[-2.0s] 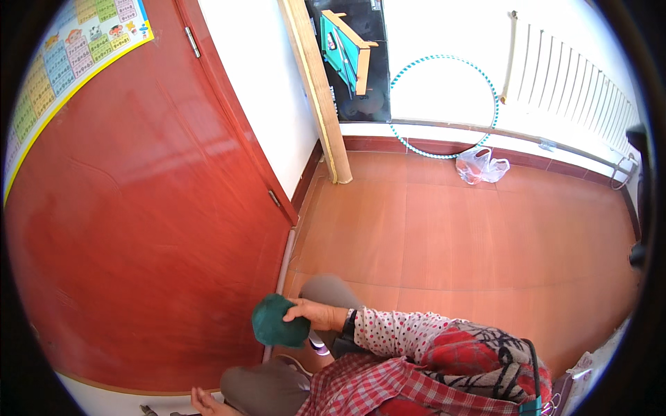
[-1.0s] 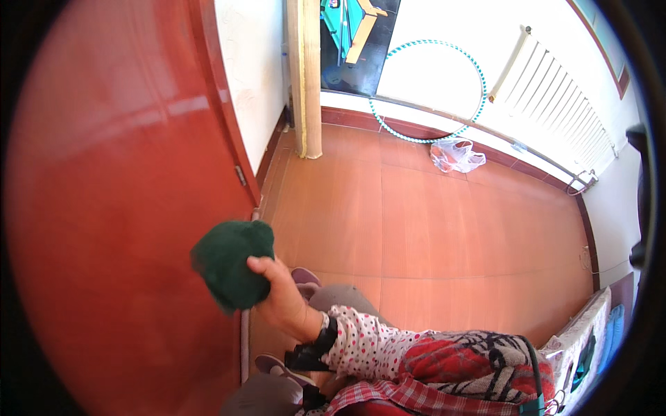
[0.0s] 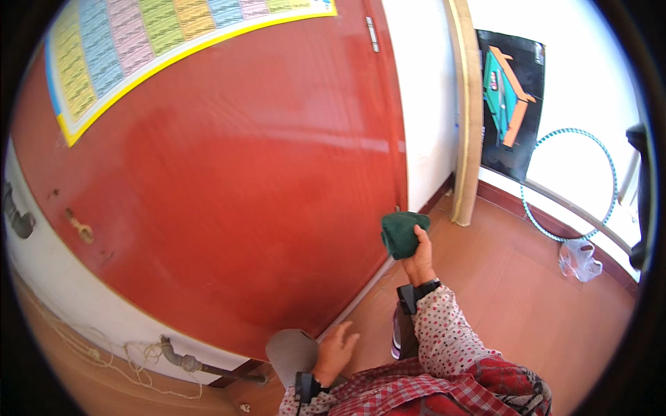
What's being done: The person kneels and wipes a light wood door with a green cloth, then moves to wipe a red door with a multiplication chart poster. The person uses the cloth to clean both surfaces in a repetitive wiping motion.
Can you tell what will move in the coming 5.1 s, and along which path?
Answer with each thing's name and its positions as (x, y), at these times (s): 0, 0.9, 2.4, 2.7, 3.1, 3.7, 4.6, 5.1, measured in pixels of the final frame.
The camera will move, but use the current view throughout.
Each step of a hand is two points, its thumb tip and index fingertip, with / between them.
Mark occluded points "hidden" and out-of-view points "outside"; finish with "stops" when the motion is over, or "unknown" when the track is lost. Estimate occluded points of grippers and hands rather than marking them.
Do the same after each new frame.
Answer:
green cloth: (403, 234) (350, 91) (22, 162) hidden (28, 166) (71, 201) (191, 67) (259, 35)
left hand: (354, 336)/(347, 327) (132, 323)/(131, 306) (143, 306)/(149, 296) (141, 309)/(147, 296) (139, 307)/(144, 293) (130, 319)/(137, 305) unknown
right hand: (417, 226)/(405, 218) (347, 87)/(359, 71) (28, 174)/(15, 173) unknown

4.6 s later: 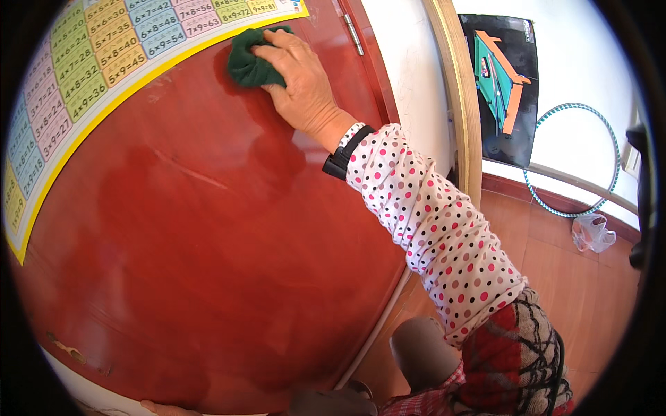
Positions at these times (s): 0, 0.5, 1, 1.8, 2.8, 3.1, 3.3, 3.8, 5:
green cloth: (259, 57) (312, 32) (332, 54) (129, 64) (48, 287) (55, 252) (84, 198) (202, 85) (203, 57)
right hand: (263, 80)/(257, 50) (312, 44)/(318, 24) (324, 59)/(330, 41) (139, 96)/(117, 51) (77, 354)/(53, 335) (82, 309)/(56, 300) (107, 245)/(72, 244) (215, 113)/(193, 84) (213, 85)/(188, 60)

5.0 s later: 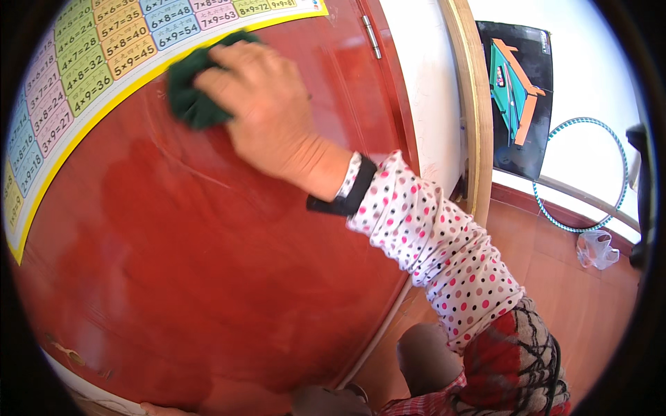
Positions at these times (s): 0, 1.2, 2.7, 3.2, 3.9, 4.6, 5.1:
green cloth: (216, 81) (384, 77) (288, 58) (101, 107) (111, 149) (351, 69) (396, 78)
right hand: (226, 104)/(204, 84) (383, 95)/(383, 70) (280, 73)/(279, 39) (121, 146)/(91, 93) (119, 181)/(100, 157) (360, 91)/(354, 58) (394, 86)/(396, 64)

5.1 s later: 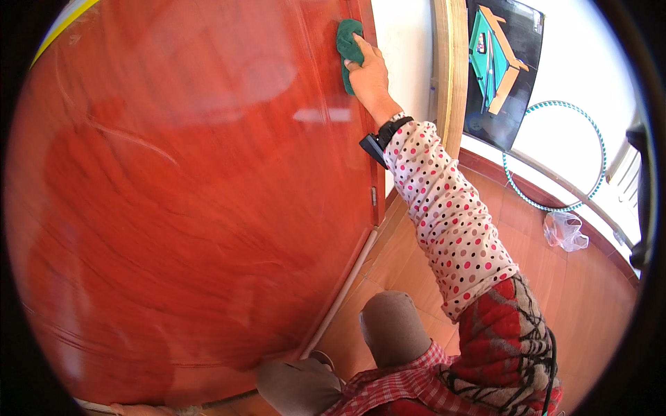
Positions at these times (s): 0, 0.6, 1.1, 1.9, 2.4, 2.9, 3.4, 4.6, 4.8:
green cloth: (351, 52) (314, 56) (140, 89) (35, 306) (131, 121) (317, 33) (372, 66) outside hidden
left hand: (106, 385)/(103, 379) (84, 366)/(86, 351) (63, 317)/(77, 293) (89, 340)/(92, 323) (59, 329)/(68, 321) (57, 333)/(66, 328) (71, 345)/(66, 341) unknown
right hand: (348, 61)/(354, 36) (306, 60)/(314, 31) (141, 113)/(134, 55) unknown

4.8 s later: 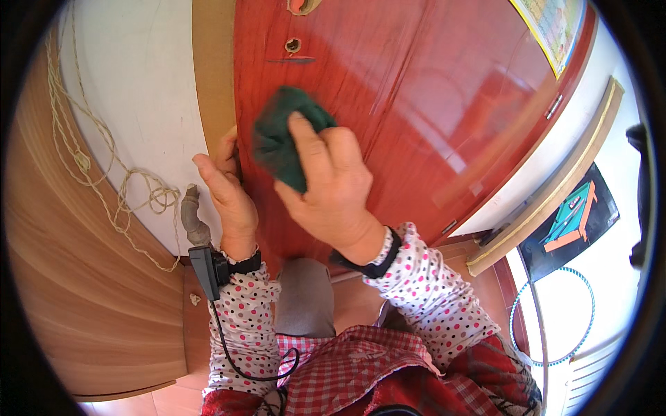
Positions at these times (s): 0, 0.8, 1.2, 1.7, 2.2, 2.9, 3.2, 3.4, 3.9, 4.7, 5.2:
green cloth: (291, 137) (385, 208) (384, 229) (360, 269) (335, 276) (335, 288) (353, 278) (356, 269) (333, 299) (336, 312) (314, 328)
left hand: (195, 161)/(239, 127) (183, 191)/(208, 160) (217, 229)/(214, 198) (350, 267)/(347, 250) (339, 277)/(331, 270) (335, 294)/(324, 273) (342, 290)/(337, 269) (354, 304)/(355, 282) (339, 317)/(318, 296) (334, 325)/(327, 319) (315, 327)/(314, 321)
right hand: (286, 182)/(293, 121) (410, 206)/(389, 186) (416, 217)/(387, 204) (379, 256)/(360, 244) (351, 272)/(344, 257) (337, 282)/(335, 266) (354, 271)/(355, 262) (360, 264)/(364, 258) (338, 294)/(337, 285) (333, 309)/(339, 297) (321, 322)/(314, 308)

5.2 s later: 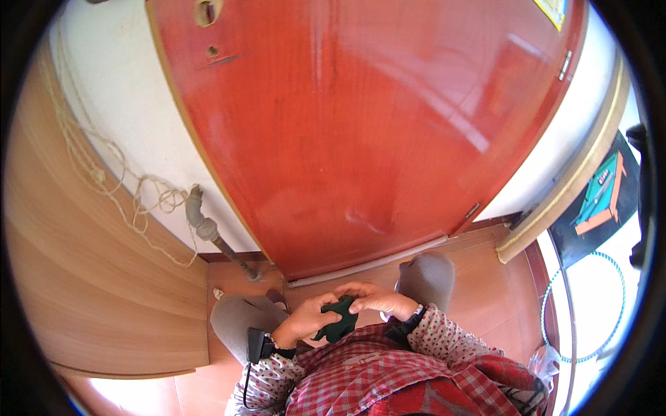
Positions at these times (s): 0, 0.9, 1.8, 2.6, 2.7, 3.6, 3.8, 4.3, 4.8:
green cloth: (337, 318) (345, 275) (338, 304) (440, 225) (477, 205) (552, 77) (542, 78) (524, 123) (554, 100)
left hand: (338, 316)/(337, 310) (331, 289)/(332, 279) (332, 295)/(319, 288) (197, 207)/(190, 187) (190, 197)/(184, 178) (189, 205)/(168, 195) (185, 206)/(165, 198) (199, 187)/(180, 182) (222, 204)/(203, 201)
right hand: (347, 309)/(336, 294) (362, 271)/(352, 260) (340, 298)/(329, 287) (447, 223)/(446, 209) (481, 203)/(485, 193) (557, 78)/(568, 66) (539, 87)/(549, 71) (516, 137)/(529, 119) (548, 105)/(562, 96)

